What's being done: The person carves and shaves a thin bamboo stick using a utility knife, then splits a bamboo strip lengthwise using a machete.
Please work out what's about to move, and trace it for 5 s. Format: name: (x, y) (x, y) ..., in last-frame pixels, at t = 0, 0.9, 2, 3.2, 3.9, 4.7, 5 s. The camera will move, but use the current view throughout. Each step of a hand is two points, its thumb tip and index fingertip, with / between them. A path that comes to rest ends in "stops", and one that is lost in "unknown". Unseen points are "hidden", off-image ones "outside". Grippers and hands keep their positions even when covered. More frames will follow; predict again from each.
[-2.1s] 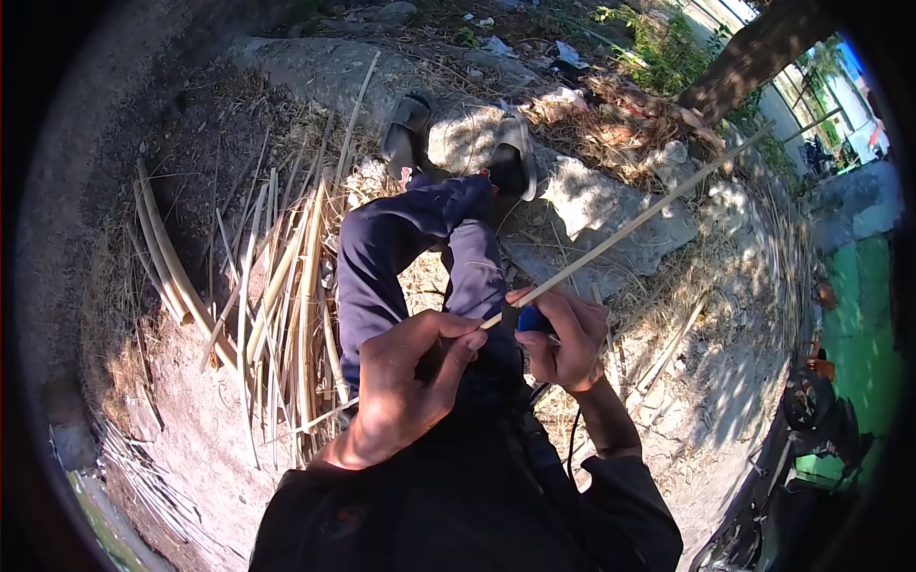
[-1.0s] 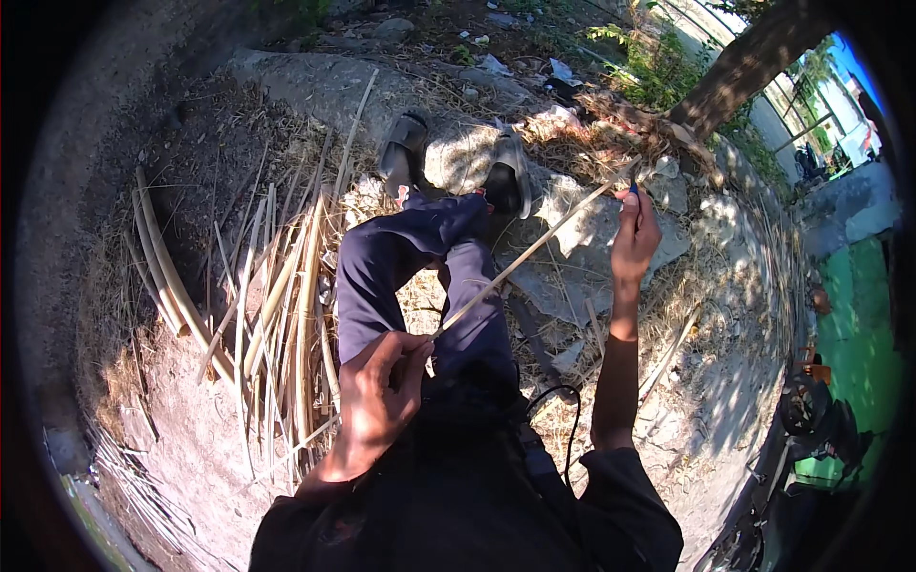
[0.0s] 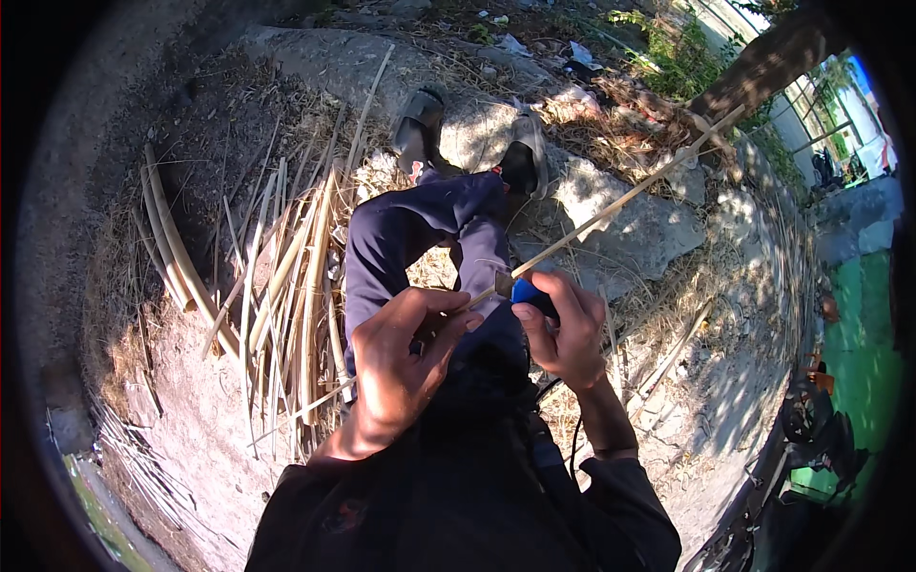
thin bamboo stick: (522, 269) (516, 286) (527, 279) (414, 301) (504, 277) (521, 291) (517, 291)
blue utility knife: (525, 292) (642, 245) (530, 303) (602, 219) (636, 282) (572, 280) (574, 274)
left hand: (472, 317)/(458, 304) (471, 326)/(460, 312) (469, 331)/(466, 324) (431, 332)/(414, 284) (492, 285)/(498, 280) (495, 314)/(501, 307) (488, 317)/(497, 309)
right hand: (510, 306)/(528, 279) (608, 248)/(593, 242) (521, 302)/(539, 277) (573, 206)/(566, 205) (618, 286)/(622, 283) (562, 288)/(575, 267) (566, 279)/(580, 262)

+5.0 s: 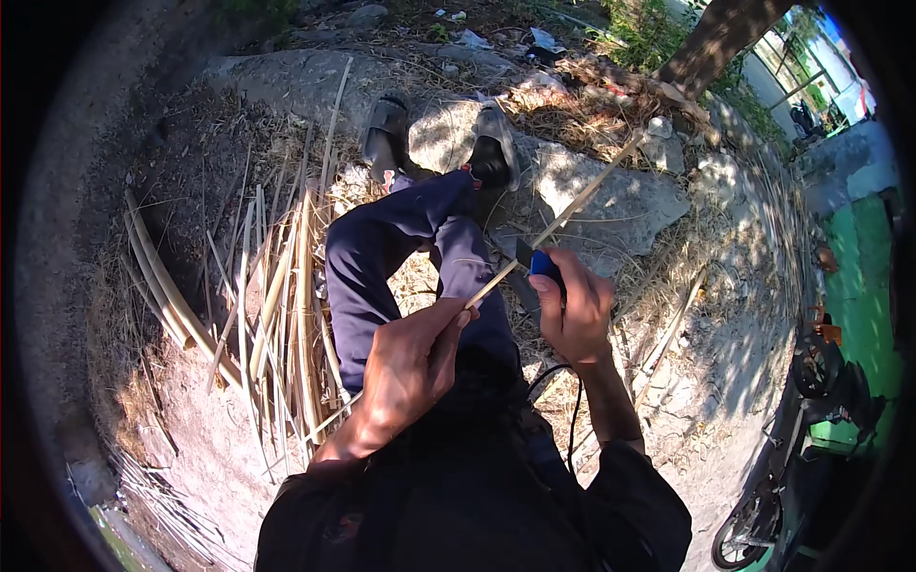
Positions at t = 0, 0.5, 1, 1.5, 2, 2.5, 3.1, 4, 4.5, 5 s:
thin bamboo stick: (484, 290) (446, 298) (423, 304) (443, 320) (435, 324) (429, 328) (461, 294) (481, 287) (488, 296) (462, 314)
blue utility knife: (541, 265) (537, 236) (601, 229) (618, 221) (650, 219) (680, 222) (492, 297) (482, 312) (516, 296) (562, 240)
left hand: (457, 320)/(466, 311) (443, 311)/(448, 306) (420, 314)/(424, 314) (449, 331)/(438, 310) (422, 345)/(409, 325) (414, 344)/(400, 333) (437, 320)/(424, 321) (445, 330)/(439, 332) (444, 338)/(435, 340) (433, 344)/(422, 346)
right hand: (533, 270)/(546, 251) (534, 242)/(544, 232) (587, 225)/(578, 228) (592, 211)/(584, 204) (634, 199)/(625, 198) (670, 206)/(662, 197) (494, 315)/(504, 288) (476, 330)/(489, 303) (505, 308)/(518, 281) (550, 255)/(563, 235)

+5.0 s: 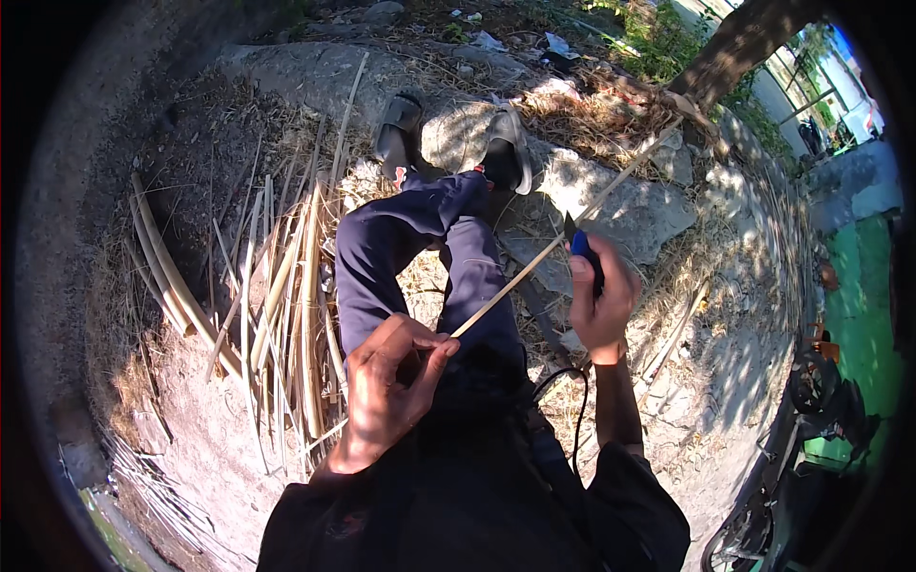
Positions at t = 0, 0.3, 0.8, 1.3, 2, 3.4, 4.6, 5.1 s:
thin bamboo stick: (479, 313) (446, 332) (475, 313) (498, 310) (512, 297) (459, 328) (480, 319) (479, 324)
blue utility knife: (580, 245) (618, 219) (634, 239) (645, 252) (544, 312) (640, 220) (654, 253) (654, 252)
left hand: (449, 342)/(438, 343) (431, 349)/(421, 352) (433, 351)/(418, 339) (486, 340)/(474, 314) (475, 328)/(464, 321) (436, 350)/(426, 350) (442, 341)/(429, 339) (441, 346)/(431, 342)
right hand: (567, 259)/(580, 240) (614, 226)/(607, 220) (609, 229)/(601, 221) (610, 250)/(605, 236) (519, 324)/(533, 291) (650, 205)/(629, 213) (632, 243)/(626, 227) (632, 242)/(627, 230)

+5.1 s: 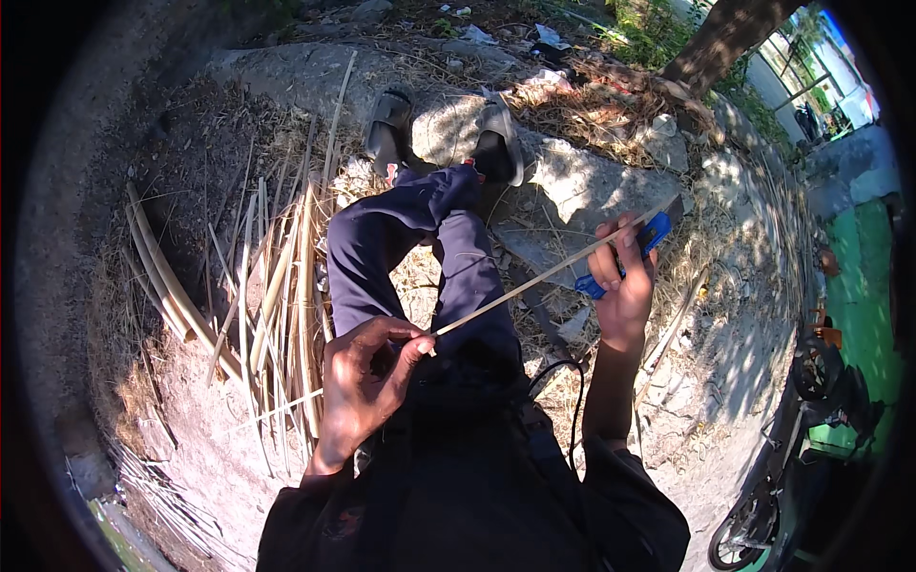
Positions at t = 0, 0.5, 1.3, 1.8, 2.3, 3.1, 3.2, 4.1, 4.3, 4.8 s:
thin bamboo stick: (465, 317) (464, 308) (485, 322) (493, 298) (510, 296) (485, 325) (479, 325) (433, 320) (427, 318) (436, 309)
blue utility knife: (646, 239) (649, 240) (651, 247) (646, 256) (516, 316) (577, 276) (580, 269) (621, 232) (626, 233) (621, 247)
left hand: (427, 341)/(417, 338) (460, 350)/(439, 311) (483, 341)/(475, 321) (457, 328)/(448, 322) (466, 333)/(458, 330) (462, 344)/(456, 346) (457, 343)/(453, 342) (427, 328)/(422, 328) (424, 330)/(414, 314) (466, 307)/(462, 294)
right hand: (622, 229)/(617, 216) (620, 228)/(617, 221) (628, 230)/(622, 225) (665, 255)/(632, 227) (493, 332)/(513, 295) (547, 285)/(569, 268) (562, 270)/(582, 256) (616, 221)/(595, 211) (604, 222)/(594, 218) (588, 243)/(581, 238)

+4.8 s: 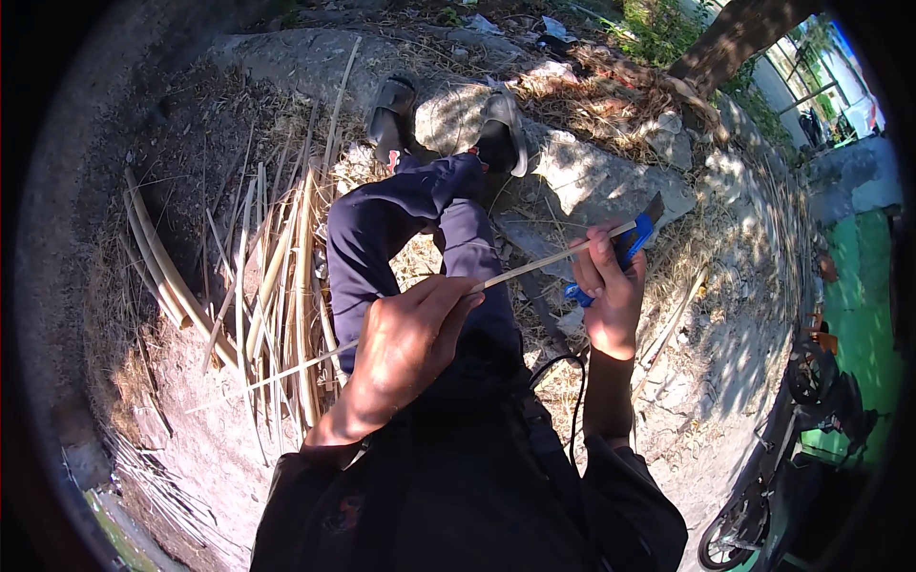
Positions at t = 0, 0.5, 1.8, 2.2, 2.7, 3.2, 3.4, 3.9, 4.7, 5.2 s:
thin bamboo stick: (441, 299) (456, 297) (423, 310) (452, 304) (449, 305) (446, 299) (435, 305) (360, 324) (418, 315) (413, 314)
blue utility knife: (630, 242) (539, 280) (607, 241) (512, 284) (570, 236) (497, 281) (499, 269) (617, 203) (567, 200) (569, 195)
left hand: (472, 298)/(468, 284) (475, 295)/(474, 280) (439, 297)/(433, 305) (469, 299)/(467, 297) (453, 305)/(451, 305) (461, 298)/(457, 300) (454, 294)/(450, 302) (388, 296)/(387, 305) (435, 288)/(456, 291) (423, 294)/(440, 295)
right hand: (597, 236)/(590, 231) (532, 291)/(539, 265) (611, 245)/(599, 246) (504, 295)/(517, 273) (555, 246)/(564, 238) (490, 295)/(505, 273) (497, 280)/(510, 261) (607, 192)/(606, 203) (525, 199)/(516, 192) (543, 197)/(519, 179)

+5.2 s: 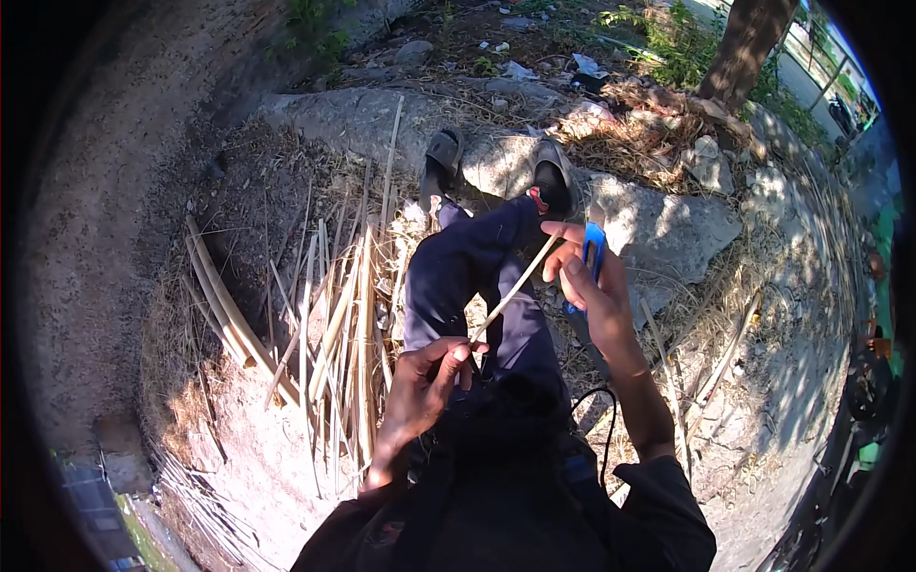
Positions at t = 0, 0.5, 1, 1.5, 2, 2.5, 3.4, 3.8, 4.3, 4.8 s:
thin bamboo stick: (455, 366) (456, 346) (457, 343) (464, 335) (460, 345) (446, 356) (449, 375) (453, 368) (457, 349) (466, 349)
blue utility knife: (591, 252) (492, 318) (498, 312) (513, 301) (503, 309) (543, 287) (575, 254) (563, 267) (544, 286) (506, 331)
left hand: (465, 349)/(482, 349) (455, 340)/(473, 356) (459, 334)/(473, 349) (472, 324)/(481, 339) (469, 335)/(478, 348) (452, 341)/(465, 348) (459, 363)/(471, 370) (468, 360)/(470, 362) (466, 346)/(463, 344) (468, 344)/(466, 349)
right hand: (566, 257)/(546, 241) (498, 334)/(498, 306) (504, 324)/(504, 298) (521, 312)/(519, 290) (516, 324)/(510, 295) (548, 298)/(551, 274) (572, 262)/(580, 249) (530, 278)/(526, 270) (539, 292)/(538, 257) (500, 347)/(513, 322)

